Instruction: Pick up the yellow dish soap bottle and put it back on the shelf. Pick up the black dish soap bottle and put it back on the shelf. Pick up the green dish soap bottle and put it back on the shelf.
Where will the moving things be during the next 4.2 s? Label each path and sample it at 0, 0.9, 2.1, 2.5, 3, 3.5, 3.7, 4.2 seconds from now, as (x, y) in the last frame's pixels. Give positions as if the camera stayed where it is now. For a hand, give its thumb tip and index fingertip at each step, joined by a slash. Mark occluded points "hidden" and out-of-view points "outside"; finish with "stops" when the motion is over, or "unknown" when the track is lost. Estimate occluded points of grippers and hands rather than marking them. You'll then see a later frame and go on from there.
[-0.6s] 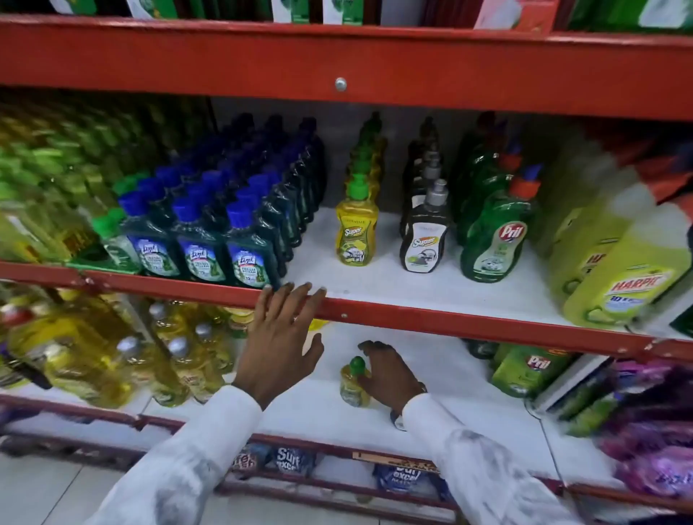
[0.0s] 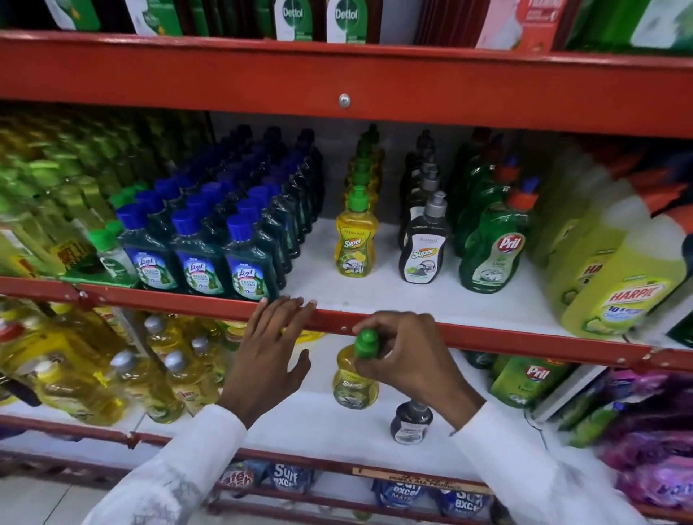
yellow dish soap bottle with green cap: (356, 375) (343, 259) stops
black dish soap bottle with grey cap: (412, 422) (412, 422) (426, 398) (453, 277) (422, 267) stops
left hand: (307, 350)/(310, 305) (313, 349)/(314, 306) (373, 362)/(374, 313) (376, 361)/(374, 314) (377, 362)/(376, 316) (462, 365)/(465, 318) (496, 365)/(501, 320) (494, 365)/(494, 322)
right hand: (360, 366)/(356, 337) (330, 239)/(348, 208) (430, 394)/(426, 372) (458, 243)/(466, 220) (418, 242)/(430, 221) (539, 280)/(542, 260) (669, 315)/(673, 300) outside

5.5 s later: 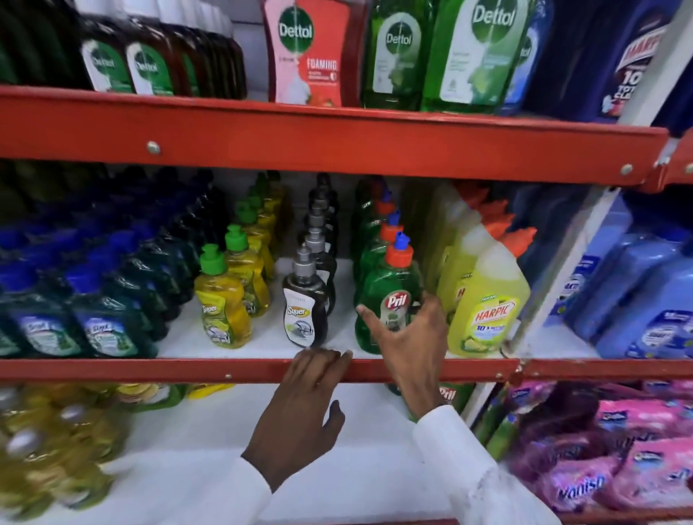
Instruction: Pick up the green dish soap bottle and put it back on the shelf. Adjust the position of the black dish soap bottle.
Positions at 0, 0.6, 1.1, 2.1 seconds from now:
left hand: (337, 404)/(350, 352) (369, 338)/(363, 307) (318, 341)/(334, 322) (297, 331)/(297, 305)
right hand: (360, 304)/(413, 292) (395, 333)/(405, 305) (422, 319)/(434, 308) (329, 329)/(326, 304)

